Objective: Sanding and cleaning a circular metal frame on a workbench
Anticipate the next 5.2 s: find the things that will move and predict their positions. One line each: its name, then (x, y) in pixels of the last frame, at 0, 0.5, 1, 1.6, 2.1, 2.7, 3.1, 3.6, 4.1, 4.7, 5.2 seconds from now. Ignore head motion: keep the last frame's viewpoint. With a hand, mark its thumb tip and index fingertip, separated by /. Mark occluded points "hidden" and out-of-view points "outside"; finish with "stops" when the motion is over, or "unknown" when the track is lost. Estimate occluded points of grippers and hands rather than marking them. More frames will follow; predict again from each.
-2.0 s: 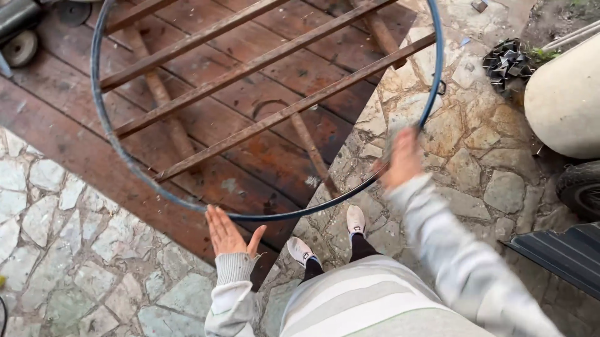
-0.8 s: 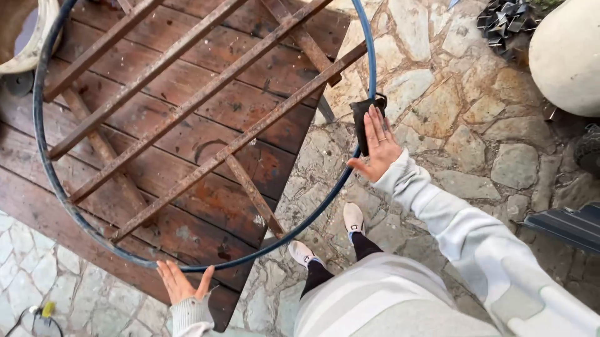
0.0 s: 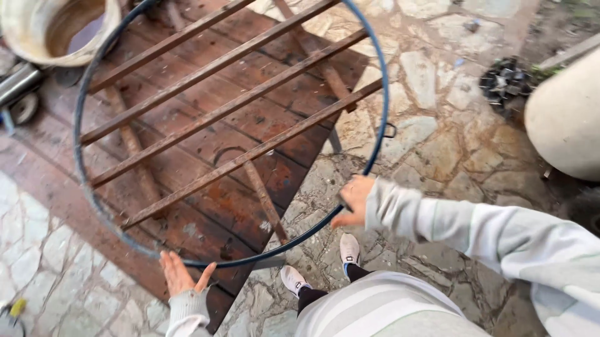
black sandpaper sheet: (345, 201) (364, 146) (326, 199) (367, 153) (347, 188) (353, 188) (351, 183) (360, 172) (329, 209) (362, 160) (325, 230)
left hand: (211, 262)/(168, 251) (212, 265)/(169, 252) (210, 265)/(168, 251) (209, 273)/(166, 259) (213, 270)/(170, 257) (223, 268)/(177, 252) (220, 266)/(175, 252) (219, 265)/(173, 251) (215, 262)/(171, 251) (215, 266)/(171, 254) (216, 268)/(171, 255)
right hand: (328, 210)/(353, 181) (345, 196)/(358, 157) (320, 230)/(336, 183) (346, 165)/(373, 144) (327, 220)/(348, 176) (334, 219)/(349, 187) (321, 209)/(343, 193) (329, 203)/(354, 172) (322, 208)/(353, 186) (331, 186)/(361, 164) (321, 234)/(332, 216)

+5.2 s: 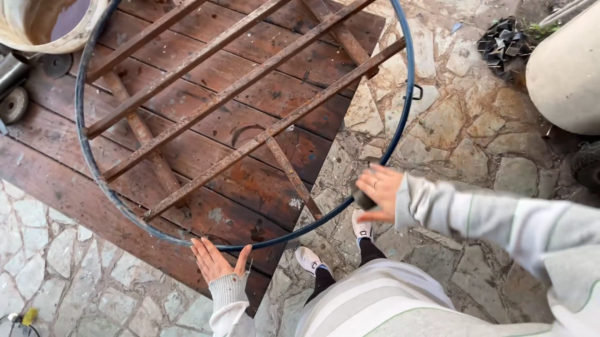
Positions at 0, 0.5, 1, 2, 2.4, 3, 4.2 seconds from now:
black sandpaper sheet: (364, 195) (345, 194) (369, 172) (360, 168) (375, 147) (363, 187) (255, 240)
left hand: (249, 246)/(201, 238) (250, 246)/(202, 236) (249, 245)/(200, 237) (251, 249)/(203, 238) (249, 248)/(201, 236) (251, 247)/(202, 236) (230, 250)/(210, 238)
right hand: (361, 198)/(369, 180) (350, 214)/(343, 180) (361, 198)/(369, 149) (346, 205)/(363, 158) (369, 187)/(375, 137) (362, 205)/(375, 180) (275, 298)/(248, 254)

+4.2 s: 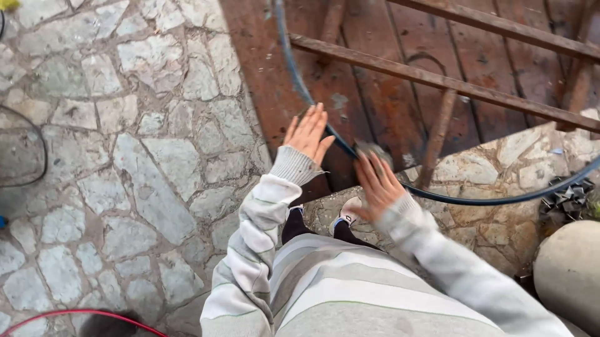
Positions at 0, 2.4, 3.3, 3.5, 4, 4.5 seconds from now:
black sandpaper sheet: (373, 154) (397, 182) (378, 142) (390, 174) (381, 150) (384, 144)
left hand: (332, 140)/(322, 113) (317, 223)/(281, 207) (332, 225)/(304, 208) (331, 223)/(303, 206) (320, 215)/(296, 197) (301, 217)/(281, 197)
right hand: (339, 211)/(355, 159) (394, 161)/(381, 149) (389, 140)/(371, 133) (387, 173)/(378, 156) (388, 149)/(383, 155) (408, 123)/(380, 125)

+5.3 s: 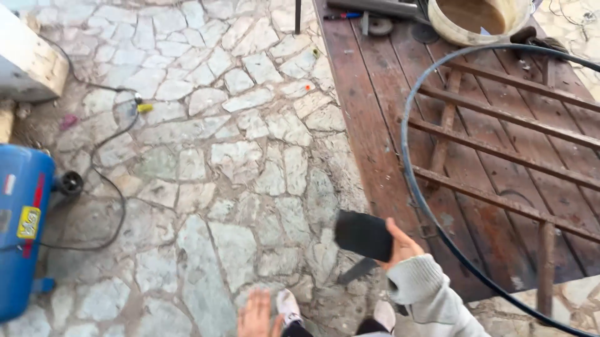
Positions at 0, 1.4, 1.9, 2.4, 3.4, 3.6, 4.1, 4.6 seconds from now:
black sandpaper sheet: (364, 235) (456, 7) (456, 7) (456, 7) hidden hidden hidden hidden
dirty dark olive rag: (538, 42) outside (575, 52) outside (342, 234) (389, 247) (515, 236) (562, 281)
right hand: (393, 220)/(371, 220) (530, 18)/(533, 19) outside/(599, 51) outside (327, 281)/(328, 296) (314, 281)/(323, 281) (429, 222)/(468, 231) (489, 260)/(484, 257)

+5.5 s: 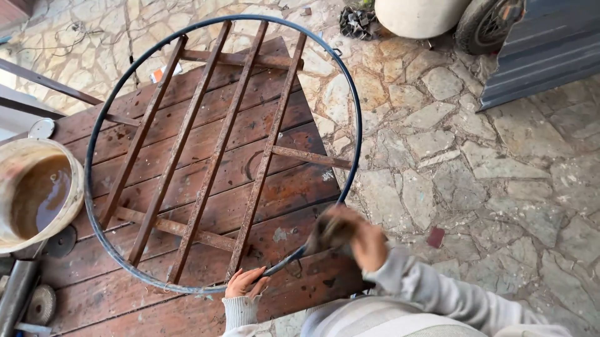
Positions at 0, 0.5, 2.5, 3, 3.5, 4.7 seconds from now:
dirty dark olive rag: (330, 232) (349, 151) outside outside outside (89, 296)
right hand: (346, 231)/(328, 223) (342, 144)/(353, 121) outside outside outside (56, 188)/(52, 186)

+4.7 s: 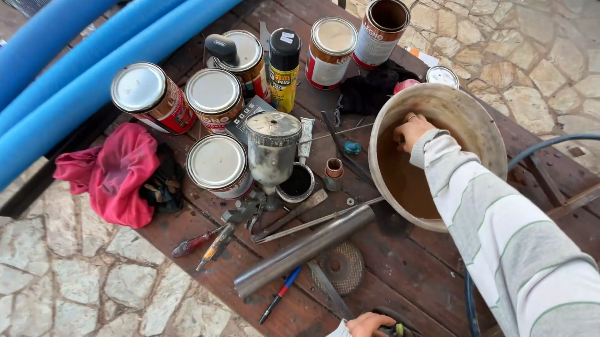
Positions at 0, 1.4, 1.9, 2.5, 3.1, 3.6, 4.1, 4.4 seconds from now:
dirty dark olive rag: (392, 324) outside stops
right hand: (398, 148)/(394, 139) outside outside outside outside outside outside outside

